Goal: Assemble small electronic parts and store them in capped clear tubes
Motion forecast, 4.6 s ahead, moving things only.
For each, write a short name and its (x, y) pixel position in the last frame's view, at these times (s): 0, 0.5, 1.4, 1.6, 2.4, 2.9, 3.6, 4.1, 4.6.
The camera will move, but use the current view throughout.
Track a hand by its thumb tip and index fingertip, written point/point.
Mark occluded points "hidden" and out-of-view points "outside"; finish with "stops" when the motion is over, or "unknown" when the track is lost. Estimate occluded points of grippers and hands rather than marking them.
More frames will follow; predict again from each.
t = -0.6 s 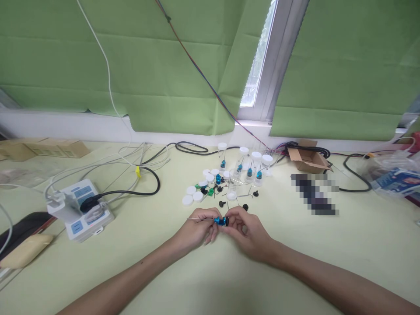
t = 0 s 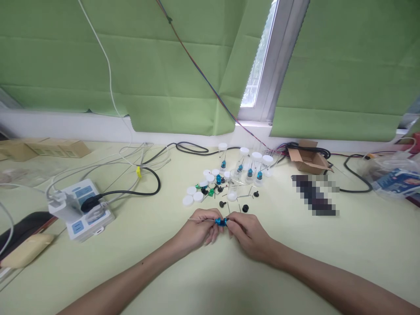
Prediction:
blue metal component with rod and black knob: (220, 222) (221, 222) (221, 222) (221, 222) (221, 224) (221, 223) (224, 214) (225, 210) (221, 224)
left hand: (217, 225)/(219, 233) (218, 223)/(218, 232) (219, 223)/(220, 232) (219, 224)/(220, 235) (218, 225)/(221, 237) (217, 226)/(220, 235) (223, 218)/(223, 213) (213, 203)/(220, 207) (216, 207)/(221, 215)
right hand: (228, 222)/(231, 234) (225, 227)/(226, 228) (225, 228)/(225, 224) (226, 228)/(225, 229) (228, 227)/(226, 233) (228, 227)/(226, 231) (230, 219)/(228, 220) (231, 212)/(232, 224) (230, 214)/(230, 225)

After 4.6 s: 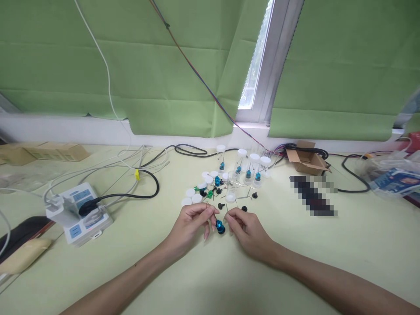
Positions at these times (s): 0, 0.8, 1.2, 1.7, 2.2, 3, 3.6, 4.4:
blue metal component with rod and black knob: (219, 226) (226, 233) (230, 233) (230, 234) (230, 235) (232, 237) (248, 206) (231, 206)
clear plastic tube: (231, 192) (231, 192) (231, 192) (231, 192) (231, 192) (213, 211) (219, 212) (219, 212)
left hand: (215, 209)/(219, 218) (230, 228)/(233, 232) (227, 228)/(233, 219) (212, 207)/(218, 205) (234, 190)/(227, 174) (219, 210)/(222, 202) (221, 212)/(226, 200) (222, 212)/(228, 200)
right hand: (229, 216)/(229, 227) (230, 225)/(225, 221) (233, 226)/(228, 229) (230, 235)/(233, 238) (233, 235)/(238, 241) (235, 224)/(238, 237) (264, 186)/(266, 205) (248, 194)/(250, 206)

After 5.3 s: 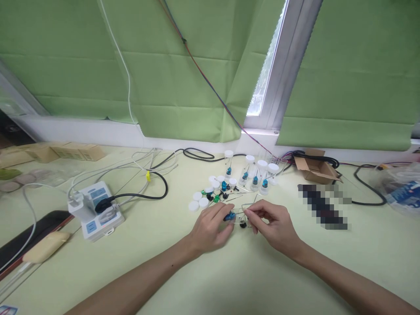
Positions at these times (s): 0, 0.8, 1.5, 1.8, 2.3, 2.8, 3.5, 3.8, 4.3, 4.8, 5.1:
blue metal component with rod and black knob: (230, 216) (229, 217) (230, 218) (230, 222) hidden hidden (224, 215) (223, 214) (220, 214) stops
clear plastic tube: (230, 218) (230, 218) (231, 219) (232, 222) (235, 224) (237, 226) (226, 213) (223, 212) (220, 213) stops
left hand: (230, 219)/(236, 207) (231, 220)/(237, 208) (231, 220)/(238, 210) (231, 222)/(239, 214) (231, 225)/(241, 217) (231, 226)/(242, 221) (233, 218)/(235, 207) (230, 211)/(228, 202) (216, 203)/(221, 193) (209, 195)/(208, 201) (211, 198)/(211, 202)
right hand: (247, 212)/(248, 218) (244, 214)/(246, 217) (239, 213)/(241, 218) (237, 217)/(243, 224) (235, 224)/(249, 226) (235, 226)/(252, 227) (245, 207)/(251, 218) (254, 192)/(257, 198) (258, 195)/(255, 194) (252, 197)/(251, 201) (236, 217)/(234, 204)

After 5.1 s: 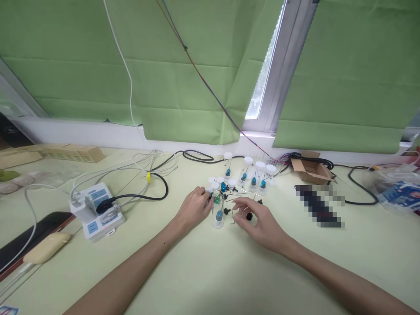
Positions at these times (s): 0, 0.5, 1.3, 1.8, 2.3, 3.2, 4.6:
blue metal component with rod and black knob: (219, 215) (219, 215) (219, 215) (219, 215) (219, 215) (233, 224) (237, 233)
clear plastic tube: (219, 214) (219, 214) (219, 214) (219, 214) (219, 214) (233, 223) (234, 234)
small hex key: (233, 217) hidden hidden hidden (234, 217) (237, 206) hidden
left hand: (211, 198)/(210, 203) (211, 194)/(210, 203) (211, 192)/(208, 203) (214, 194)/(212, 203) (217, 201)/(214, 210) (225, 213)/(224, 221) (208, 189)/(214, 208)
right hand: (236, 216)/(233, 203) (226, 226)/(224, 198) (235, 222)/(232, 225) (235, 218)/(234, 225) (238, 211)/(238, 217) (238, 202)/(241, 207) (228, 241)/(223, 223)

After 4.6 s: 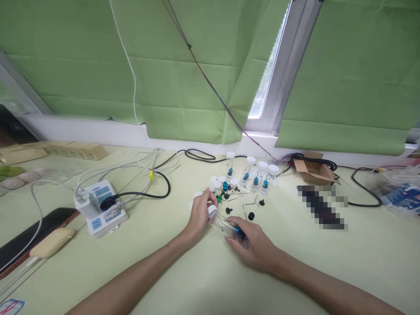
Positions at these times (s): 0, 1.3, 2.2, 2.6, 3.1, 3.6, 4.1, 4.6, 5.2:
blue metal component with rod and black knob: (239, 232) (239, 229) (241, 229) (241, 228) (241, 228) (242, 226) (241, 228) (241, 228) (243, 222)
clear plastic tube: (236, 233) (236, 228) (237, 228) (237, 228) (237, 228) (237, 225) (237, 226) (237, 226) (235, 215)
white round cap: (212, 210) hidden (216, 212) (216, 211) (217, 212) (218, 210) (218, 210) (218, 211) (223, 201)
left hand: (210, 187)/(216, 207) (221, 198)/(217, 213) (225, 203)/(230, 204) (223, 203)/(229, 201) (224, 204)/(230, 203) (229, 205)/(227, 214) (226, 206)/(225, 215) (226, 208)/(225, 215) (236, 210)/(228, 197)
right hand: (229, 239)/(225, 222) (230, 235)/(226, 222) (232, 234)/(229, 223) (232, 233)/(229, 223) (232, 234)/(230, 224) (232, 232)/(230, 222) (233, 232)/(230, 222) (232, 234)/(230, 223) (235, 227)/(231, 214)

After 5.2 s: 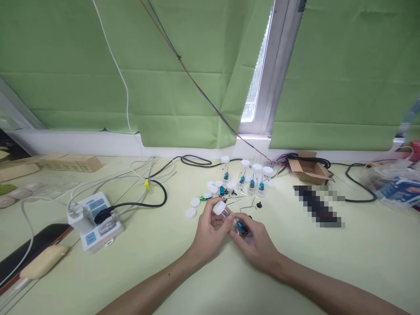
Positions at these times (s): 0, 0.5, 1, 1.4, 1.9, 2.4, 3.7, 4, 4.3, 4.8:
blue metal component with rod and black knob: (241, 227) (211, 172) (215, 171) stops
clear plastic tube: (232, 220) (207, 168) (213, 168) stops
white round cap: (219, 207) (200, 158) (211, 156) (214, 159) stops
left hand: (233, 215)/(225, 202) (209, 164)/(203, 154) (216, 163)/(212, 153) (218, 166)/(214, 154) (219, 170)/(213, 161) (215, 175)/(211, 169) (222, 222)/(230, 216) (222, 222)/(229, 219) (222, 222)/(228, 222) (230, 236)/(232, 220)
right hand: (233, 232)/(229, 219) (237, 227)/(235, 211) (236, 231)/(231, 218) (235, 231)/(230, 224) (235, 231)/(229, 226) (235, 231)/(228, 228) (249, 219)/(243, 211) (250, 219)/(242, 212) (250, 219)/(242, 212) (240, 233)/(230, 232)

